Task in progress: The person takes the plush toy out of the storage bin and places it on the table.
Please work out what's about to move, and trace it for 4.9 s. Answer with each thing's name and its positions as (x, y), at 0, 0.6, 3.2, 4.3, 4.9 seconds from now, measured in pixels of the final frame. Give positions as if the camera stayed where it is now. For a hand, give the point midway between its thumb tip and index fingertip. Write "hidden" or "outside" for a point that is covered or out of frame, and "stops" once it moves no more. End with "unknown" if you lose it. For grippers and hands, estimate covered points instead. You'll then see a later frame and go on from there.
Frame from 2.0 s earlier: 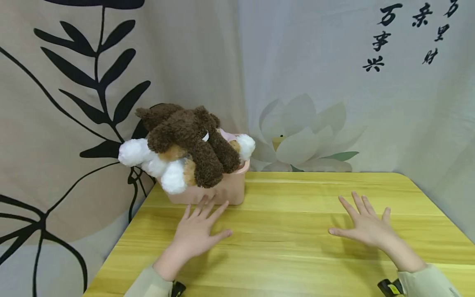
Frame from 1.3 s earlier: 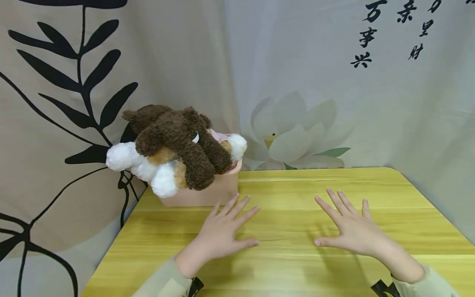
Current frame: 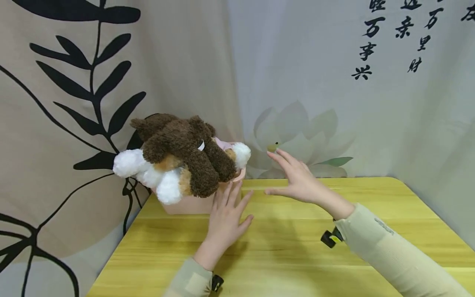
dark brown teddy bear: (186, 148) (181, 147) hidden (268, 204) (269, 205)
left hand: (248, 203) (246, 204) (228, 183) stops
right hand: (261, 172) (188, 129) unknown

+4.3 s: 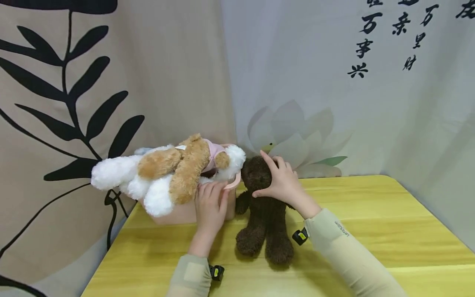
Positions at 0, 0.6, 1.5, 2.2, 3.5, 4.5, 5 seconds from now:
dark brown teddy bear: (265, 210) (264, 211) (275, 176) (276, 174) (268, 165) stops
tan teddy bear in pink hoodie: (193, 163) (193, 163) (193, 163) (193, 163) (187, 164) (188, 166) (185, 149)
right hand: (253, 173) (255, 178) (270, 151) (269, 158) (194, 155) (189, 138) (188, 119)

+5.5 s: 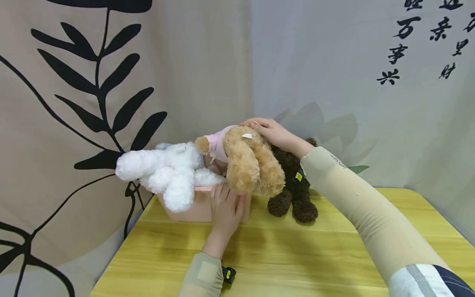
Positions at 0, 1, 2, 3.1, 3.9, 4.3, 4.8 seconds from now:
tan teddy bear in pink hoodie: (239, 154) (244, 165) (292, 163) (329, 211) (336, 215) (366, 200) (349, 175)
right hand: (240, 122) (216, 153) (292, 127) (328, 175) (339, 183) (358, 167) (343, 154)

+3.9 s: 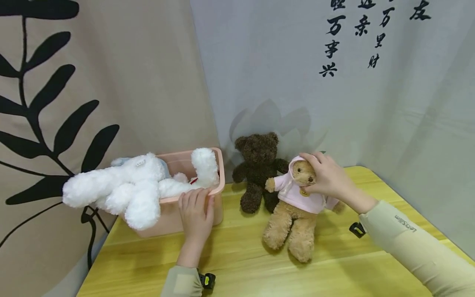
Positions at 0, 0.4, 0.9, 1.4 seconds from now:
tan teddy bear in pink hoodie: (298, 202) (322, 184) (306, 163) (312, 170)
left hand: (207, 193) (208, 193) (207, 195) (215, 207)
right hand: (298, 172) (312, 155) (299, 145) (299, 149)

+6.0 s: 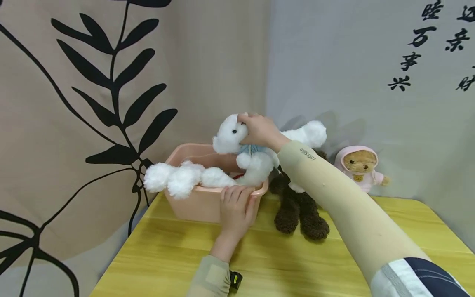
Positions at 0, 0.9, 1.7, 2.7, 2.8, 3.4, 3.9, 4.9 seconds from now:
white teddy bear in blue shirt: (260, 142) (281, 157) (319, 151) (430, 178) (425, 178) (403, 187) (409, 187) (412, 190)
right hand: (235, 135) (263, 128) (317, 115) (427, 152) (422, 157) (401, 166) (380, 153) (244, 167)

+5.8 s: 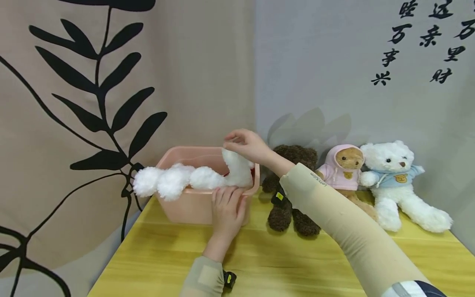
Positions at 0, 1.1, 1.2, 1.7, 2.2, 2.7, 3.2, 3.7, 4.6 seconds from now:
pale pink teddy bear: (166, 180) (172, 175) (178, 170) (216, 130) (232, 146) (233, 175) (233, 174) (249, 155) (251, 157)
right hand: (219, 143) (157, 172) (165, 160) (251, 106) (272, 141) (256, 165) (225, 174) (252, 144) (229, 151)

